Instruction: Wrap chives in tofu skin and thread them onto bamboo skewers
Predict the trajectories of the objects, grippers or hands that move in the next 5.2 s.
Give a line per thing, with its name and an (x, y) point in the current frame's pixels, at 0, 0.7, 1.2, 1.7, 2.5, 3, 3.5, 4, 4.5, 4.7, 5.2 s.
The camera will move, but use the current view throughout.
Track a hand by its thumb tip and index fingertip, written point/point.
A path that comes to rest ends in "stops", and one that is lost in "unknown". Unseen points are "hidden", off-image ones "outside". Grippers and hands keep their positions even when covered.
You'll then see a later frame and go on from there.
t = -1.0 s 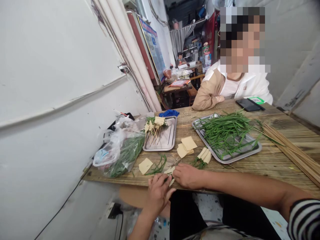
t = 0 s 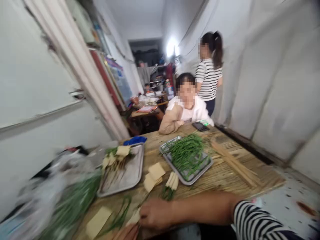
pale square tofu skin: (134, 217) (134, 219) (134, 221) (134, 221) (133, 222) (132, 223) (134, 223) (133, 224) (133, 221) (132, 224) (133, 221)
right hand: (143, 227)/(147, 224) (140, 226)/(144, 226) (141, 220)/(139, 223) (141, 219)/(140, 222) (138, 228)/(144, 225) (137, 225)/(144, 221) (136, 222)/(142, 220) (138, 223)/(145, 219) (138, 223)/(145, 219) (136, 222)/(141, 220) (137, 225)/(144, 220)

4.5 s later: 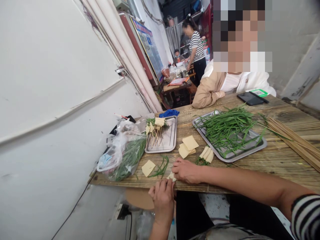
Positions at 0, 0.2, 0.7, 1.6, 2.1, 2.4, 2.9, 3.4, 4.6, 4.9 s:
pale square tofu skin: (171, 177) (171, 178) (172, 177) (172, 175) (172, 176) (170, 176) (174, 174) (170, 178) (177, 168) (175, 168)
small bunch of chives: hidden hidden hidden (172, 178) (171, 178) (171, 176) (175, 173) hidden (171, 163) (177, 161)
left hand: (172, 183)/(173, 180) (171, 180)/(172, 179) (171, 183)/(173, 179) (169, 180)/(171, 178) (168, 182)/(170, 175) (168, 183)/(169, 176) (168, 183)/(169, 176) (169, 184)/(169, 176) (172, 168)/(170, 158) (170, 168)/(170, 160)
right hand: (175, 179)/(180, 178) (174, 178)/(177, 177) (175, 180)/(180, 179) (174, 175)/(178, 175) (173, 176)/(176, 175) (174, 179)/(174, 176) (174, 188)/(172, 181) (173, 181)/(174, 178) (177, 168)/(177, 167) (179, 167)/(178, 164)

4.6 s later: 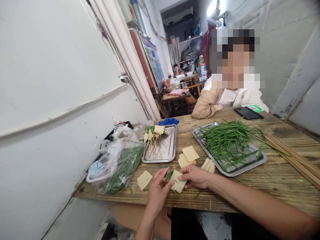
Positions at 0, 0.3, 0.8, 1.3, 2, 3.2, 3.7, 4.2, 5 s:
pale square tofu skin: (178, 181) (176, 181) (154, 181) (146, 181) stops
small bunch of chives: (171, 175) (178, 173) (184, 174) (182, 174) (182, 180) (145, 197) (181, 181) (179, 184) (181, 188)
pale square tofu skin: hidden hidden hidden hidden hidden (182, 149) (182, 185) (182, 179) (181, 180)
left hand: (172, 181)/(169, 169) (170, 180)/(170, 171) (153, 172)/(154, 173) (133, 182)/(135, 184) (181, 190)/(182, 179) (146, 189)/(147, 188) (177, 183)/(183, 178) (178, 186)/(185, 181) (178, 190)/(183, 188)
right hand: (178, 181)/(178, 179) (180, 180)/(179, 177) (180, 179)/(178, 176) (181, 180)/(178, 177) (184, 191)/(172, 175) (184, 156)/(184, 158) (185, 184)/(181, 177) (183, 188)/(184, 188) (187, 193)/(187, 190)

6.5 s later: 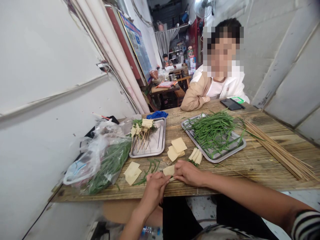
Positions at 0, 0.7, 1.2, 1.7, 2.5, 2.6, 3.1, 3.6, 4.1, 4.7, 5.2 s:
small bunch of chives: (170, 179) (170, 180) (170, 180) (167, 179) (164, 183) (164, 182) (169, 179) (170, 179) (170, 178) (170, 177) (169, 176)
left hand: (169, 180)/(174, 177) (169, 180)/(173, 179) (168, 183)/(171, 179) (168, 181)/(170, 183) (127, 182)/(132, 175) (127, 182)/(132, 173) (167, 183)/(171, 179) (168, 180)/(171, 179) (168, 180)/(172, 179) (168, 179)/(171, 178) (167, 176)/(169, 179)
right hand: (175, 179)/(177, 180) (174, 184)/(175, 183) (172, 181)/(177, 181) (173, 183)/(173, 181) (172, 185)/(176, 186) (172, 185)/(176, 185) (172, 184)/(176, 184) (172, 180)/(177, 181) (172, 179)/(175, 179) stops

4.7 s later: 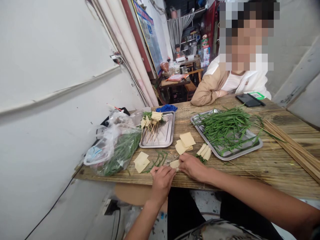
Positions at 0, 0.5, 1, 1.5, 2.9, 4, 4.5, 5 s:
small bunch of chives: (177, 170) (175, 168) (175, 164) (175, 162) stops
pale square tofu skin: (175, 165) (175, 164) (175, 162) (175, 162) (178, 159) stops
left hand: (174, 172)/(178, 170) (173, 169)/(176, 171) (174, 165)/(178, 167) (174, 164)/(176, 164) (175, 163)/(177, 162) (176, 162)/(178, 164) stops
right hand: (179, 169)/(183, 172) (178, 170)/(181, 171) (177, 167)/(179, 168) (177, 165)/(180, 164) (231, 169)/(230, 176) (217, 176)/(216, 183) (217, 175)/(215, 182) (216, 175)/(213, 181)

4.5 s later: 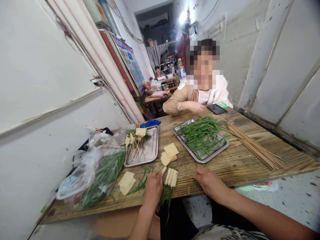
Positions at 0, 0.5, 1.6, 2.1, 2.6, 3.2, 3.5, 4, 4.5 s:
bamboo skewer: hidden hidden hidden hidden hidden hidden hidden (216, 159) (194, 186)
left hand: (162, 174)/(165, 176) (162, 174)/(165, 176) (161, 180)/(157, 172) (168, 182)/(161, 175) (167, 184)/(161, 176) (169, 182)/(163, 175) (167, 185)/(164, 179) (169, 182)/(163, 176) (169, 182)/(163, 176)
right hand: (199, 178)/(198, 184) (198, 178)/(196, 184) (188, 174)/(188, 179) (205, 162)/(204, 162) (258, 142)/(259, 146) (252, 140)/(255, 143) (253, 139)/(249, 138) (231, 166)/(218, 157) (217, 195)/(202, 188)

